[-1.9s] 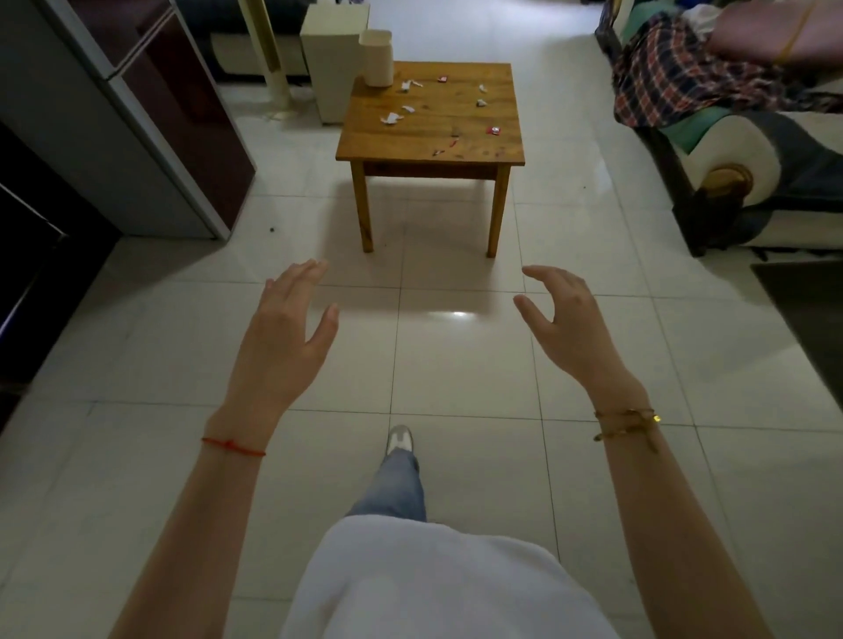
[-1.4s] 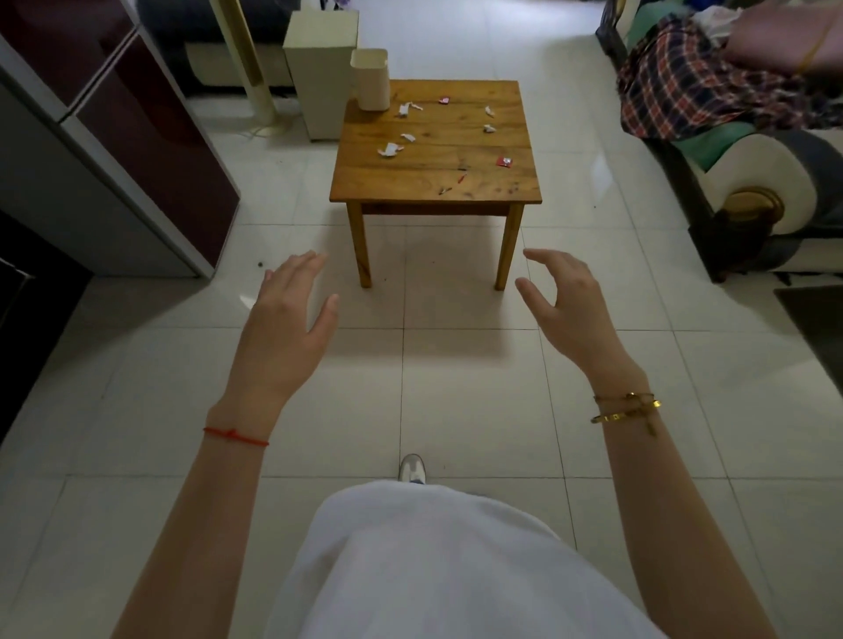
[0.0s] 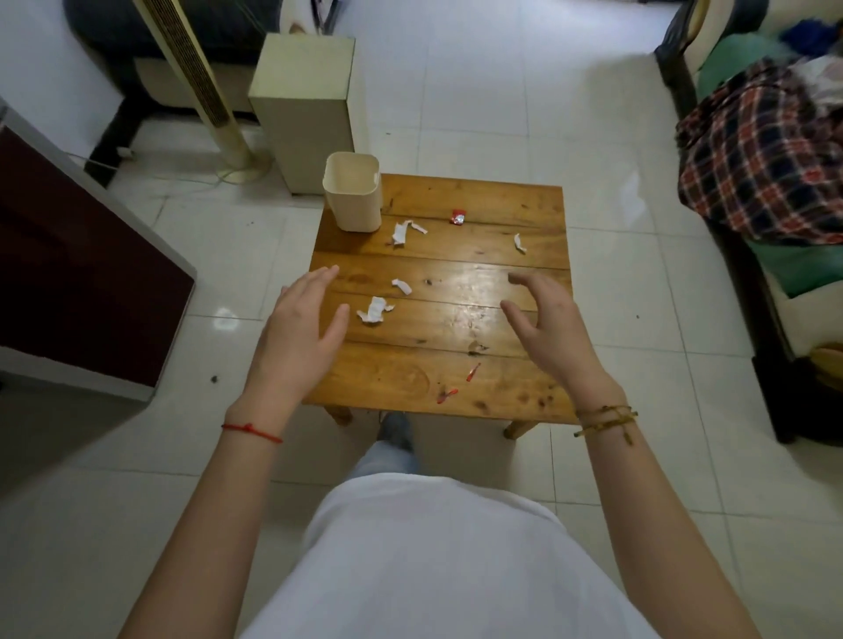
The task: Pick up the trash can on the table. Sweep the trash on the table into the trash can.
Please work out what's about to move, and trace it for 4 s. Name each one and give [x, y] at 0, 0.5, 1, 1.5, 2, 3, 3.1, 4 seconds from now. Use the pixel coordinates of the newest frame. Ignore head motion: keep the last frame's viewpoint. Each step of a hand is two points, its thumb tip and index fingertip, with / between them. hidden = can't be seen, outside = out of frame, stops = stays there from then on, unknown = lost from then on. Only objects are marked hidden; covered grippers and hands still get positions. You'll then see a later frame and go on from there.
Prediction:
small cream plastic trash can: [353, 192] [353, 192] [354, 191] [359, 202] [395, 285] [452, 457] stops
left hand: [346, 303]/[335, 264] [314, 162]/[303, 145] [335, 182]/[327, 183] [329, 192]/[334, 197] [366, 276]/[370, 281] [424, 464]/[426, 458] [421, 468]/[424, 463] [424, 461]/[424, 454]
right hand: [505, 300]/[510, 275] [434, 167]/[440, 155] [416, 180]/[420, 174] [425, 199]/[429, 194] [481, 281]/[484, 270] [474, 381]/[473, 361] [468, 384]/[468, 362] [508, 377]/[514, 355]

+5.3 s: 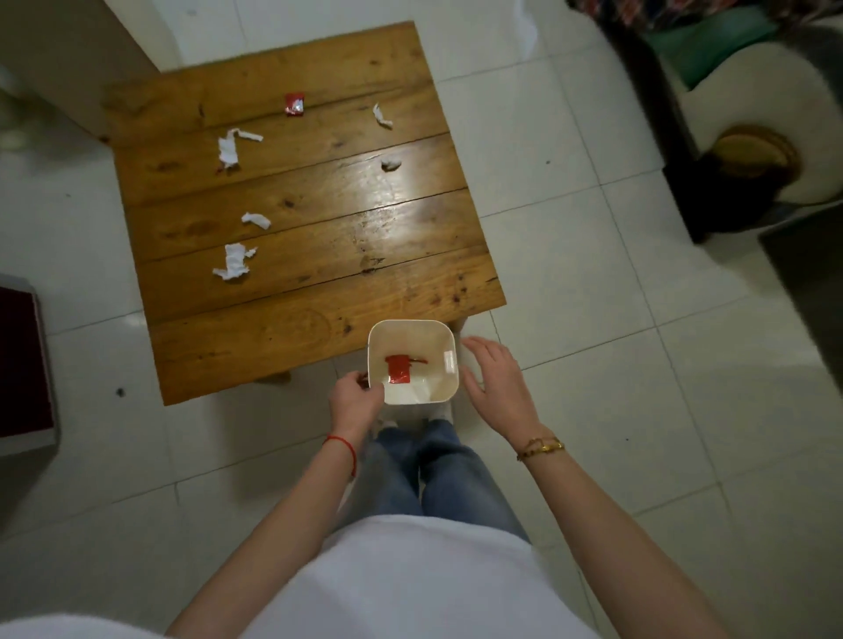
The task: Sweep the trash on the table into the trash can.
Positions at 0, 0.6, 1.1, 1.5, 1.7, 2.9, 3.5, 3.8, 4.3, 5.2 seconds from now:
small cream plastic trash can: [412, 362] [577, 284] [684, 184] [621, 87] [571, 63] [483, 120] [475, 147] [472, 144] [478, 149] [507, 15]
red candy wrapper: [398, 369] [522, 297] [608, 219] [565, 140] [530, 119] [482, 162] [472, 178] [467, 179] [475, 180] [488, 79]
thin twisted white paper scrap: [382, 116] [382, 116] [382, 116] [382, 116] [382, 116] [382, 116] [469, 137] hidden hidden hidden
small white paper wad: [391, 163] [391, 163] [391, 163] [391, 163] [391, 163] [391, 163] [391, 163] [391, 163] [422, 123] [496, 29]
left hand: [381, 381]/[376, 376] [540, 285]/[538, 285] [643, 190]/[655, 191] [592, 99]/[593, 102] [553, 79]/[539, 86] [503, 135]/[494, 143] [492, 156]/[484, 164] [490, 160]/[480, 166] [498, 160]/[488, 167] [524, 42]/[516, 43]
right hand: [462, 365]/[465, 338] [665, 310]/[667, 284] [790, 176]/[783, 153] [708, 31]/[695, 13] outside [401, 84]/[374, 90] [483, 104]/[466, 125] [410, 127]/[384, 139] [485, 118]/[466, 141] outside

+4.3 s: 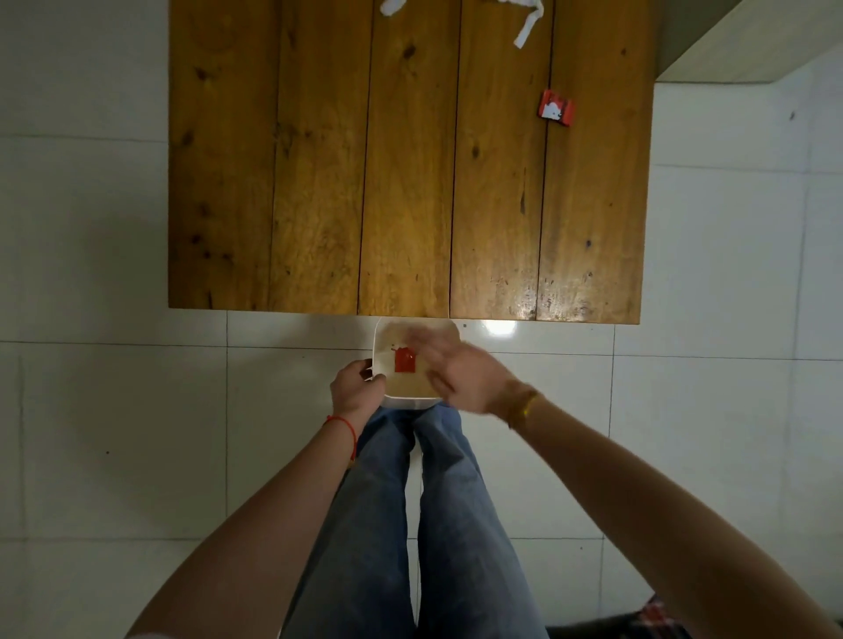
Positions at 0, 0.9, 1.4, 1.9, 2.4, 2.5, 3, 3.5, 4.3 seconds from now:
small cream plastic trash can: [411, 360] [484, 413] [787, 390] outside outside outside outside outside [684, 77]
red candy wrapper: [404, 360] [462, 414] [767, 390] outside outside outside outside outside [680, 90]
small white paper wad: [440, 264] [488, 390] [718, 366] outside outside outside hidden hidden hidden
left hand: [379, 378]/[382, 366] [412, 421]/[428, 413] [731, 366]/[730, 358] outside outside outside outside outside/[829, 31] [698, 107]/[678, 119]
right hand: [432, 374]/[407, 334] [615, 475]/[630, 427] outside outside outside outside outside outside [570, 5]/[528, 3]

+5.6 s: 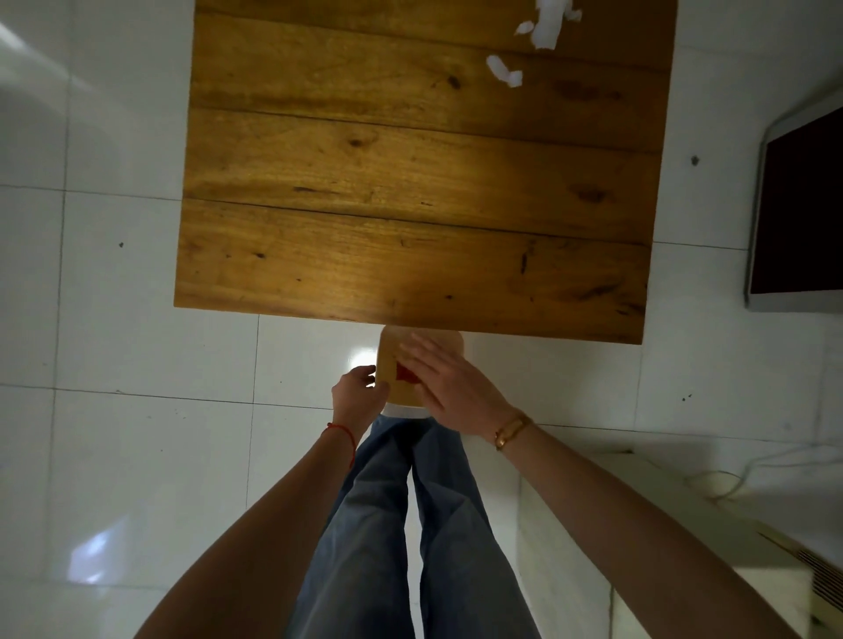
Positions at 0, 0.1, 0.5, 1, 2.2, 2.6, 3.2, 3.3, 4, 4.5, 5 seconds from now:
small cream plastic trash can: [411, 369] [409, 379] [423, 409] [490, 424] outside outside outside outside outside [712, 73] [701, 88]
large ragged white paper scrap: [548, 22] [548, 22] [548, 22] [548, 22] [548, 22] [548, 22] [548, 22] [548, 22] [548, 22] [541, 38] [697, 83]
left hand: [388, 374]/[381, 370] [385, 385]/[380, 381] [369, 424]/[380, 421] [421, 427]/[429, 413] outside outside outside outside outside/[812, 32] [735, 101]/[711, 113] [718, 107]/[691, 126]
right hand: [414, 381]/[402, 354] [423, 377]/[415, 345] [490, 399]/[495, 360] [592, 455]/[601, 412] outside outside outside outside outside [583, 9]/[539, 7] [747, 47]/[698, 72]

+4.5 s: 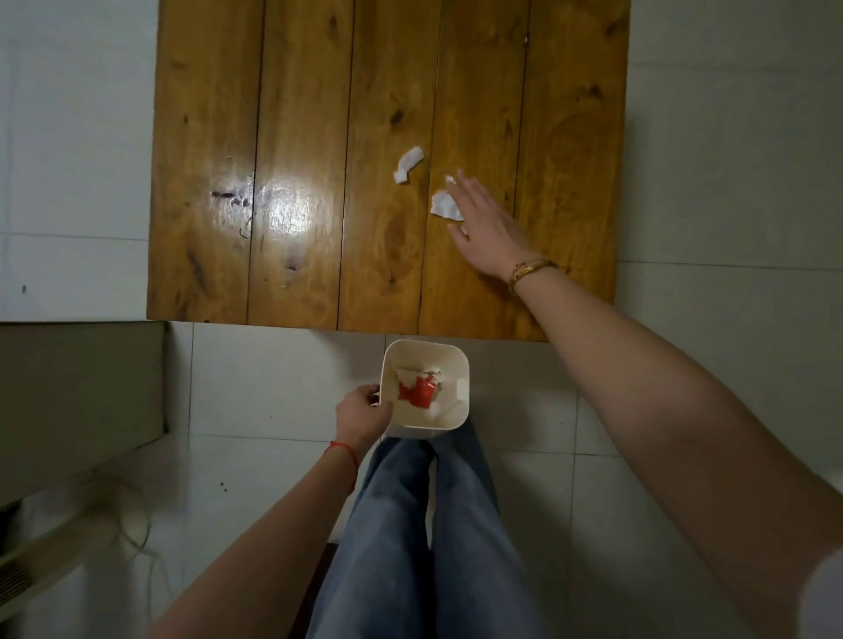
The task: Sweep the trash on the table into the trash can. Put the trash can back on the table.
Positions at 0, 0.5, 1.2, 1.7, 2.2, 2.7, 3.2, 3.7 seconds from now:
small cream plastic trash can: [424, 386] [414, 380] [418, 374] [406, 382] [430, 384] [462, 329] [425, 131] [393, 15]
large ragged white paper scrap: [447, 206] [411, 368] [427, 379] [418, 395] [443, 404] [475, 351] [446, 172] [414, 61]
short bent white paper strip: [408, 163] [408, 163] [392, 197] hidden hidden hidden hidden hidden
left hand: [387, 402]/[389, 391] [387, 390]/[383, 378] [380, 387]/[377, 373] [374, 404]/[374, 391] [381, 418]/[386, 397] [394, 367]/[398, 339] [355, 160]/[358, 148] [340, 27]/[346, 37]
right hand: [453, 223]/[453, 180] [419, 390]/[404, 351] [397, 220]/[394, 180] [417, 397]/[406, 363] [485, 391]/[476, 410] [535, 345]/[518, 373] [503, 133]/[485, 168] [454, 21]/[437, 40]

